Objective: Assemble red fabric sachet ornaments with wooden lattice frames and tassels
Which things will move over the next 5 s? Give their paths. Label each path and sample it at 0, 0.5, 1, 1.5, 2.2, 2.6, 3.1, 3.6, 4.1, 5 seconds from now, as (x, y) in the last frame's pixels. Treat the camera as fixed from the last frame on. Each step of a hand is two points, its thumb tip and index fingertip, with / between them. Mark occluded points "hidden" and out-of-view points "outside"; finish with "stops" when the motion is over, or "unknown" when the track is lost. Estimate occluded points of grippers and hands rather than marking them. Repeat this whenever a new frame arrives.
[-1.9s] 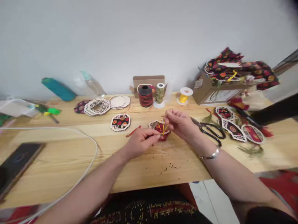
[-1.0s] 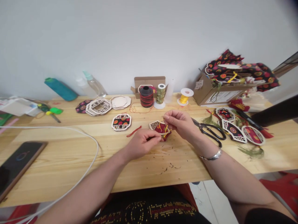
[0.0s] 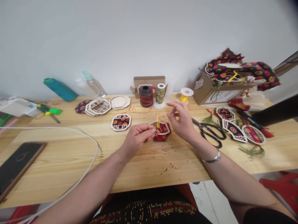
left hand: (156, 130)/(159, 133) (155, 127)/(158, 132) (156, 129)/(155, 136) (155, 128)/(156, 136) (156, 129)/(158, 131) (157, 126)/(157, 133) (158, 128)/(159, 131) (154, 125)/(154, 129) (152, 125)/(153, 131) (159, 131)/(159, 138)
right hand: (167, 115)/(166, 106) (158, 126)/(153, 125) (156, 127)/(157, 126) (156, 125)/(159, 128) (157, 126)/(159, 128) (157, 126)/(159, 129) (157, 126)/(159, 129) (156, 128)/(156, 128) (158, 129)/(154, 131) (160, 126)/(160, 129)

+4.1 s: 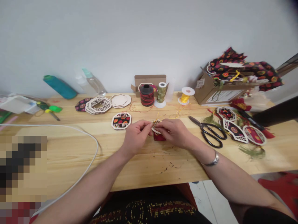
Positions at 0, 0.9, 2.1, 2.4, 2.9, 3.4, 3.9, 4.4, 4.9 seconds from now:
left hand: (153, 124)/(154, 130) (160, 130)/(160, 137) (153, 125)/(155, 130) (153, 125)/(155, 130) (153, 126)/(155, 131) (153, 126)/(155, 131) (159, 133)/(163, 136) (158, 127)/(159, 131) (157, 124)/(158, 128)
right hand: (158, 128)/(155, 130) (161, 125)/(160, 128) (158, 129)/(156, 133) (159, 130)/(156, 133) (161, 131)/(159, 136) (160, 131)/(159, 134) (163, 127)/(159, 130) (158, 126)/(158, 127) (157, 125)/(157, 124)

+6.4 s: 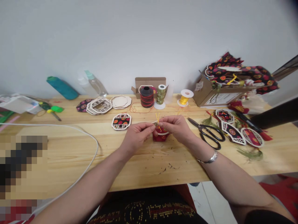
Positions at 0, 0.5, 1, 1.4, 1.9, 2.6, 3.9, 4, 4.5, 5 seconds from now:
left hand: (156, 127)/(158, 129) (152, 124)/(154, 128) (151, 125)/(154, 127) (151, 125)/(154, 128) (157, 132)/(163, 132) (151, 124)/(154, 129) (153, 128)/(156, 132) (155, 131)/(158, 135) (155, 129)/(157, 132) (151, 125)/(154, 128)
right hand: (157, 124)/(157, 124) (155, 128)/(154, 129) (156, 129)/(152, 132) (156, 130)/(152, 133) (162, 126)/(159, 128) (156, 128)/(157, 131) (160, 130)/(157, 131) (160, 129)/(157, 129) (159, 127)/(157, 131) (156, 128)/(156, 134)

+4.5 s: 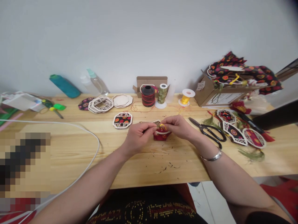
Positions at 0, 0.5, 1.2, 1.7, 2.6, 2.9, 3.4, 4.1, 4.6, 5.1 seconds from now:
left hand: (156, 128)/(158, 131) (152, 124)/(155, 127) (151, 124)/(154, 127) (154, 129)/(158, 131) (154, 126)/(157, 129) (152, 124)/(155, 126) (152, 126)/(156, 126) (151, 125)/(155, 125) (152, 126)/(156, 125) (153, 127)/(157, 126)
right hand: (160, 126)/(158, 130) (157, 127)/(157, 133) (155, 129)/(151, 135) (161, 129)/(160, 132) (157, 127)/(158, 131) (155, 126)/(156, 132) (154, 127)/(154, 133) (156, 122)/(156, 127) (154, 125)/(155, 130) (154, 127)/(156, 131)

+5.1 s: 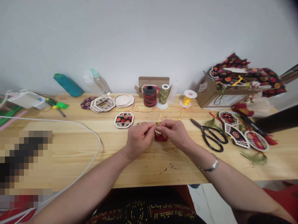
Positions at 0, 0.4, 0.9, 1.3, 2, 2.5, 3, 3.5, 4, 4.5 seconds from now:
left hand: (154, 127)/(158, 126) (154, 127)/(158, 126) (155, 127)/(158, 127) (154, 128)/(158, 127) (150, 123)/(155, 116) (155, 127)/(160, 121) (156, 128)/(161, 122) (155, 128)/(160, 124) (158, 127)/(160, 129) (157, 127)/(161, 126)
right hand: (156, 127)/(157, 131) (155, 126)/(158, 130) (155, 128)/(157, 129) (156, 124)/(159, 128) (159, 121)/(162, 127) (157, 123)/(160, 128) stops

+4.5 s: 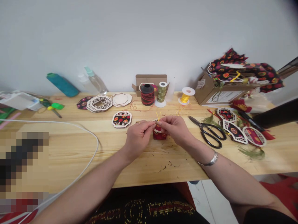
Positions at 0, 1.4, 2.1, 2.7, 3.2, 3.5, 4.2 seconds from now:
left hand: (155, 126)/(158, 124) (151, 121)/(152, 125) (159, 133)/(164, 136) (154, 126)/(155, 129) (151, 124)/(154, 126) (151, 124)/(153, 127) (153, 126)/(156, 129)
right hand: (155, 122)/(159, 127) (156, 126)/(154, 128) (159, 126)/(158, 128) (157, 128)/(158, 131) (159, 126)/(155, 130) stops

